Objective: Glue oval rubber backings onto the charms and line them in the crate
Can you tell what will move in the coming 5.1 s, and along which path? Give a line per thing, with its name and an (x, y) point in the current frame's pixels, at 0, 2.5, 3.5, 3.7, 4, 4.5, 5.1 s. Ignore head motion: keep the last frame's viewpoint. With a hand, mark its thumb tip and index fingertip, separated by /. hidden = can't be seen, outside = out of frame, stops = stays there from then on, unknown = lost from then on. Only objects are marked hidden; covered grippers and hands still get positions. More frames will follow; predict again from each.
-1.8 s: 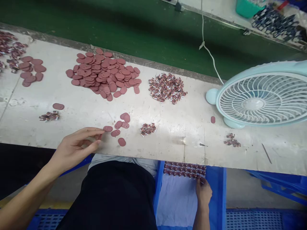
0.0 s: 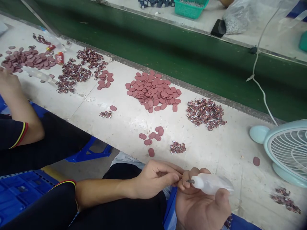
clear glue bottle with needle tip: (212, 184) (235, 208) (223, 172) stops
red oval rubber backing: hidden (176, 175) (163, 158) (166, 161) (174, 170) (174, 171) (175, 173)
red and silver charm: hidden hidden (187, 149) (193, 165) (178, 171) stops
left hand: (179, 176)/(186, 182) (173, 172)/(181, 169) (161, 158)/(166, 152) (165, 163)/(170, 156) (171, 175)/(174, 164) (172, 173)/(169, 172) (174, 175)/(173, 176)
right hand: (227, 188)/(205, 172) (240, 207)/(218, 184) (187, 150)/(189, 150) (190, 166)/(193, 160) (179, 176)/(180, 171) stops

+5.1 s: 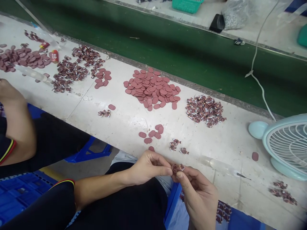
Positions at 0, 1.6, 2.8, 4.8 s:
clear glue bottle with needle tip: (221, 167) (221, 167) (225, 170) (217, 206)
red oval rubber backing: (176, 170) outside hidden hidden
red oval rubber backing: (142, 135) hidden (173, 174) (178, 173)
red and silver charm: (178, 168) outside hidden hidden
left hand: (175, 172)/(174, 173) (138, 131)/(137, 124) (170, 174)/(176, 166) (177, 175)/(182, 168)
right hand: (177, 173)/(179, 169) (227, 227)/(230, 229) (239, 171)/(226, 162) (204, 203)/(205, 185)

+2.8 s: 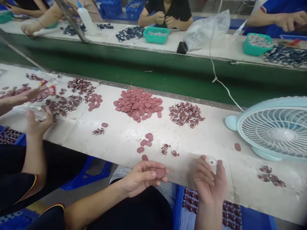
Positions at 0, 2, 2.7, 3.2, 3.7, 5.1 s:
clear glue bottle with needle tip: (209, 164) (200, 194) (209, 162) stops
red oval rubber backing: (160, 173) (166, 173) (156, 166) (157, 166) (162, 172) hidden
red and silver charm: (175, 153) (175, 153) (173, 153) (174, 170) (165, 171) hidden
left hand: (158, 175)/(164, 167) (163, 174)/(169, 167) (153, 166)/(158, 160) (156, 169)/(159, 161) (159, 178)/(162, 165) (143, 161)/(147, 159)
right hand: (220, 162)/(208, 155) (187, 193)/(189, 178) (173, 155)/(177, 156) (174, 170)/(173, 166) (164, 175)/(163, 169) unknown

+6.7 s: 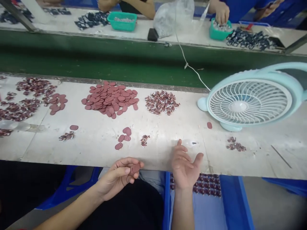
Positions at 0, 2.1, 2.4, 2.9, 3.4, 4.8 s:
clear glue bottle with needle tip: (185, 144) (168, 171) (177, 148) stops
red oval rubber backing: (135, 169) (134, 164) (130, 161) (117, 157) (126, 161) (140, 166)
red and silver charm: hidden hidden hidden (142, 144) (139, 166) (145, 165)
left hand: (132, 169)/(137, 162) (133, 166)/(143, 158) (130, 163)/(139, 156) (118, 157)/(124, 151) (128, 166)/(133, 156) (139, 170)/(139, 171)
right hand: (200, 152)/(181, 139) (168, 171)/(165, 162) (185, 148)/(180, 142) (136, 145)/(141, 142) (138, 170)/(142, 166) (146, 170)/(148, 164)

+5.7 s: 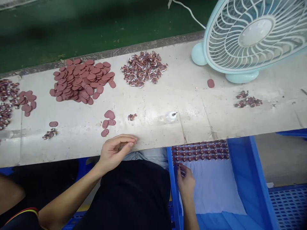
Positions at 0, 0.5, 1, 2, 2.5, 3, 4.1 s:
right hand: (179, 167)/(180, 165) (177, 165)/(179, 165) (176, 169)/(176, 167) (172, 168)/(173, 168) (177, 166)/(179, 166) (177, 166)/(179, 167) (192, 173)/(192, 176)

